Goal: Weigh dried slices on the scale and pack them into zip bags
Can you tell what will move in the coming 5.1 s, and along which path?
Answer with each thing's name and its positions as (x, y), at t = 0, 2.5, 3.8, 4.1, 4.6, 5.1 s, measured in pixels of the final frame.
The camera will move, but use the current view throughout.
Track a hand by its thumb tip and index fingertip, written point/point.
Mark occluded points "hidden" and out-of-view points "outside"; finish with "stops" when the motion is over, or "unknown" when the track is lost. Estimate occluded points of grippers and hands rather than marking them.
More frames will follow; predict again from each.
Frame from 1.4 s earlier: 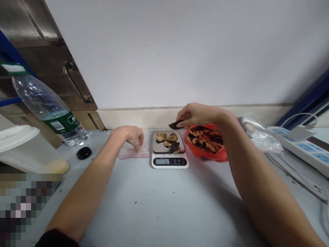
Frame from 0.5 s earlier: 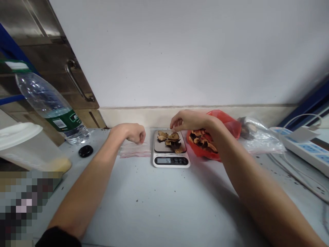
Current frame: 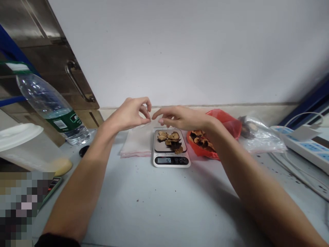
clear zip bag: (140, 134) (147, 138) (142, 138) stops
brown dried slice: (178, 150) (178, 150) (178, 163) (180, 138) (176, 144) (176, 144)
blackish dried slice: (175, 146) (175, 146) (175, 146) (175, 146) (170, 174) (174, 133)
left hand: (149, 120)/(149, 115) (152, 148)/(154, 137) (149, 148)/(150, 134) stops
right hand: (159, 121)/(152, 122) (205, 133)/(208, 133) (182, 162)/(184, 169) (176, 145)/(179, 150) (171, 179)/(170, 170) (175, 137)/(181, 134)

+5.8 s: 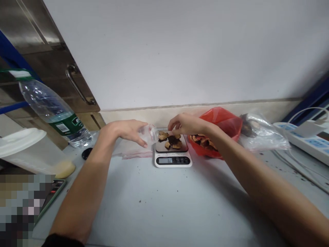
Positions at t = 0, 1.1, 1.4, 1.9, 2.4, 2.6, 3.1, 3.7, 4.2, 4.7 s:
dark dried slice: (177, 136) (177, 136) (176, 134) (176, 129) (163, 123) (161, 128) hidden hidden hidden hidden
brown dried slice: (176, 145) (176, 145) (176, 145) (176, 145) (176, 145) (176, 145) (177, 137) (177, 143) (177, 138) hidden
left hand: (148, 147)/(151, 132) (145, 146)/(148, 127) (146, 148)/(149, 131) (150, 149)/(152, 135) (164, 144)/(161, 126) (163, 142)/(160, 125) (157, 141)/(155, 123) (158, 145)/(156, 127) (153, 147)/(152, 131) (153, 146)/(153, 129)
right hand: (172, 133)/(169, 134) (174, 133)/(175, 127) (171, 145)/(171, 134) (177, 138)/(172, 133) (165, 130)/(156, 118) (163, 127)/(157, 113) (183, 142)/(170, 140) (163, 125)/(157, 119) (177, 142)/(174, 139) (164, 126)/(161, 125)

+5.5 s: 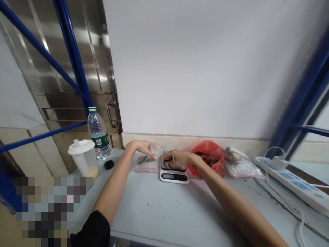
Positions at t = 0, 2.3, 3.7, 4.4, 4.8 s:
clear zip bag: (149, 155) (153, 159) (175, 153) (177, 153) (178, 155)
small tan dried slice: (169, 165) (168, 148) hidden hidden hidden
left hand: (156, 161)/(157, 153) (166, 161)/(166, 149) (171, 144)/(170, 140) (172, 142)/(167, 139) (173, 144)/(167, 144)
right hand: (173, 166)/(163, 167) (168, 152)/(167, 144) (185, 144)/(188, 144) stops

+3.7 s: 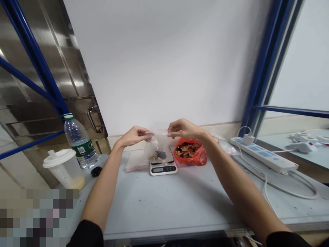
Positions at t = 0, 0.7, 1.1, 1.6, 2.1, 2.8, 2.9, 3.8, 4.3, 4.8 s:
clear zip bag: (160, 147) (161, 147) (163, 148) (163, 153) (162, 154) (164, 147) (164, 147) (214, 141) (216, 140) (213, 139)
large clear plastic bag of packets: (225, 146) (225, 146) (225, 146) (225, 146) (225, 146) (225, 146) (225, 146) (223, 146) (223, 143) (220, 141)
left hand: (154, 139)/(154, 136) (155, 137)/(151, 135) (156, 138)/(152, 140) (158, 141)/(155, 145) (155, 141)/(149, 144) (154, 139)/(148, 141) (157, 137)/(154, 141) (187, 146)/(186, 148) (188, 148)/(190, 148) (185, 148)/(187, 148)
right hand: (167, 137)/(170, 136) (168, 136)/(173, 136) (169, 138)/(172, 137) (160, 141)/(161, 143) (164, 141)/(167, 142) (174, 136)/(180, 136) (176, 141)/(176, 139) (210, 147)/(206, 135) (213, 140)/(214, 131) (208, 153)/(205, 139)

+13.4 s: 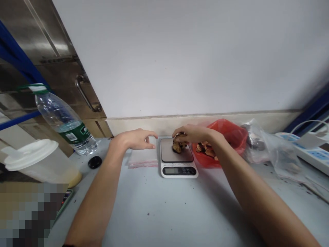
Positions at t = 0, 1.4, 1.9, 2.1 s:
right hand: (176, 140)/(171, 141) (172, 141)/(173, 137) (172, 139)/(172, 136) (172, 138)/(170, 134)

